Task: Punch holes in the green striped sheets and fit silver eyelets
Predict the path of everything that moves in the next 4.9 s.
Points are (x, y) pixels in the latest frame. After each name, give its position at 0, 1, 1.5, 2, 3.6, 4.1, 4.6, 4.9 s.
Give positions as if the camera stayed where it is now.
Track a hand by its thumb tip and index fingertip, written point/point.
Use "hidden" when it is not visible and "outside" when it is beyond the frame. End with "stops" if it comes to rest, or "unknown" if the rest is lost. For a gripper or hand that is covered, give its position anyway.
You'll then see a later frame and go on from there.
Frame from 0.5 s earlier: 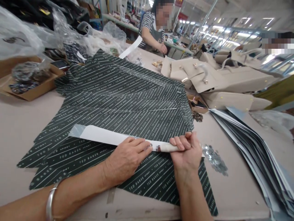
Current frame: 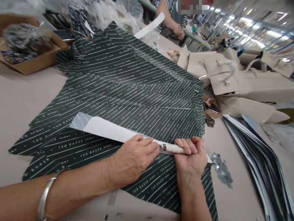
white-handled metal setting tool: (180, 149) (188, 151) (173, 150) (152, 132) hidden hidden hidden (238, 162)
green striped sheet with white backing strip: (140, 169) (141, 168) (137, 170) (136, 165) outside (280, 169) (268, 162) (268, 162)
left hand: (154, 157)/(160, 151) (155, 156)/(160, 150) (154, 157)/(158, 154) (147, 154)/(154, 152) unknown
right hand: (203, 135)/(197, 141) (206, 136)/(193, 142) (160, 136)/(154, 146) (134, 125)/(137, 139) unknown

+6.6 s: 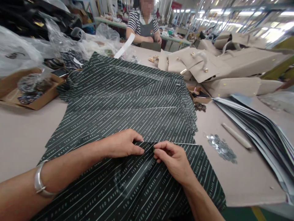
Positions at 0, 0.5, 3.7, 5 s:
green striped sheet with white backing strip: (138, 181) (141, 180) (136, 166) (135, 169)
left hand: (144, 152)/(141, 153) (148, 155)/(146, 154) (137, 152)/(150, 147) (140, 154)/(149, 146)
right hand: (154, 150)/(153, 150) (153, 153)/(151, 152) (225, 136)/(222, 135) (150, 141)/(147, 141)

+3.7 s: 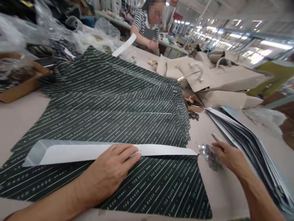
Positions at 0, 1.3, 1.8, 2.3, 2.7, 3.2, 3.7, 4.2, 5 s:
white-handled metal setting tool: (219, 141) (219, 141) (219, 141) (192, 144) (158, 149) (147, 146) (144, 144) (127, 146) (129, 145)
green striped sheet with white backing strip: (124, 178) (109, 178) (136, 172) (124, 183) (109, 185) (107, 178) (109, 174) (106, 182) (99, 192)
left hand: (127, 161)/(142, 156) (130, 163)/(141, 154) (125, 159)/(141, 154) (130, 162)/(142, 155) (132, 164)/(141, 156) (133, 165)/(141, 156) (133, 165)/(141, 155) (133, 166)/(137, 160) (132, 166)/(133, 164)
right hand: (216, 147)/(213, 146) (143, 150)/(139, 149) (227, 141)/(226, 138) unknown

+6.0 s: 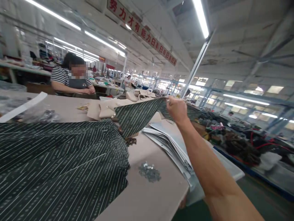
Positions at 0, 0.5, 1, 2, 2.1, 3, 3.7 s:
green striped sheet with white backing strip: (154, 112) (172, 137) (169, 138) stops
green striped sheet with white backing strip: (69, 181) (69, 181) (69, 181) outside outside outside outside
right hand: (167, 102)/(166, 101) (168, 136)/(170, 133) (147, 144)/(149, 144) (140, 147)/(141, 146) (140, 147)/(141, 147) outside outside

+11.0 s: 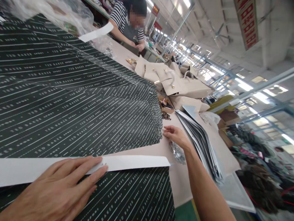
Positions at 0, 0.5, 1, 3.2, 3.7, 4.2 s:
green striped sheet with white backing strip: (94, 190) (77, 207) outside hidden outside (95, 195)
silver eyelet washer: (163, 128) hidden hidden hidden hidden (97, 168)

